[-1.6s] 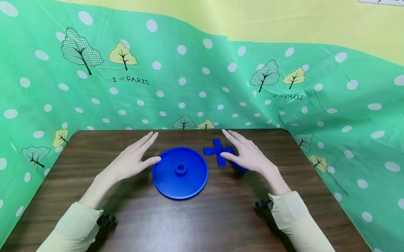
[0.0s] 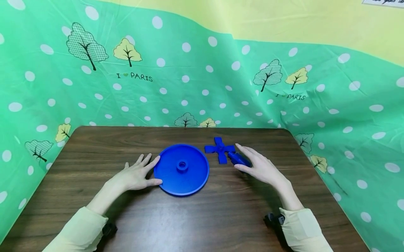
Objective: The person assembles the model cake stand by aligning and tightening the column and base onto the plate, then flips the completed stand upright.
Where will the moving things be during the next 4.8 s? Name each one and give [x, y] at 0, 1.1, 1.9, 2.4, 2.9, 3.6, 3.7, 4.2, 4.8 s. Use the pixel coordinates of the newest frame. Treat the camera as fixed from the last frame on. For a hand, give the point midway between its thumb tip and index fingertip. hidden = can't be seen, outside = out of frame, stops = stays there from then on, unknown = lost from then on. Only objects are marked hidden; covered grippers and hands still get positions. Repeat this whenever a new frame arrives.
blue cylindrical column: [239, 160] [240, 162] [236, 152] [223, 145] [202, 150] [189, 157] [187, 157] [184, 159] [182, 161]
right hand: [242, 155] [248, 161] [247, 153] [234, 145] [211, 149] [196, 154] [195, 155] [191, 155] [189, 156]

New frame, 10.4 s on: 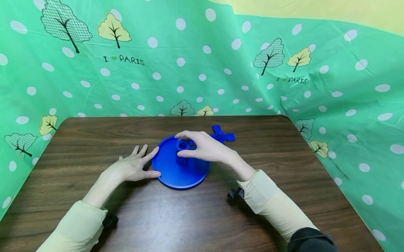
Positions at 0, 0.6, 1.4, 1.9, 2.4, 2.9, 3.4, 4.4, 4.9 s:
right hand: [183, 147] [182, 147] [183, 149] [183, 148] [202, 132] [226, 123] [232, 126] [233, 138] [234, 137]

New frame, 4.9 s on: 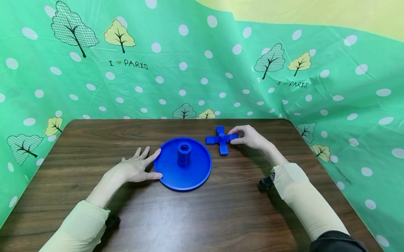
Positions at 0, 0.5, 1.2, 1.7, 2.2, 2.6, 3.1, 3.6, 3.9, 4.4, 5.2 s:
blue cross-shaped base: [222, 139] [222, 137] [218, 130] [211, 128] [203, 126] [193, 125] [182, 132] [179, 138] [183, 140] [185, 143] [185, 144]
right hand: [236, 139] [236, 135] [232, 126] [226, 124] [219, 119] [211, 119] [201, 125] [197, 133] [200, 138] [202, 145] [204, 144]

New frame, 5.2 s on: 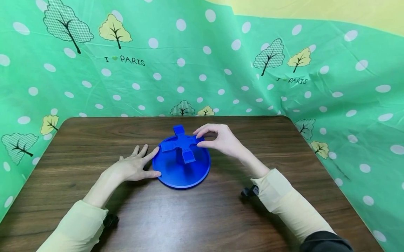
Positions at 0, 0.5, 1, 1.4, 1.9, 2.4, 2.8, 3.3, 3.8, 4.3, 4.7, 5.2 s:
right hand: [202, 142] [207, 138] [195, 127] [193, 131] [202, 135] [209, 147] [206, 132] [198, 137] [204, 144] [207, 147] [207, 130] [200, 138]

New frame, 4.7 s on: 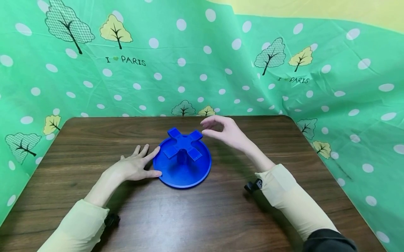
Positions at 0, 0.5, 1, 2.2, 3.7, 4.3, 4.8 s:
right hand: [208, 129] [200, 138] [203, 144] [200, 136] [203, 149] stops

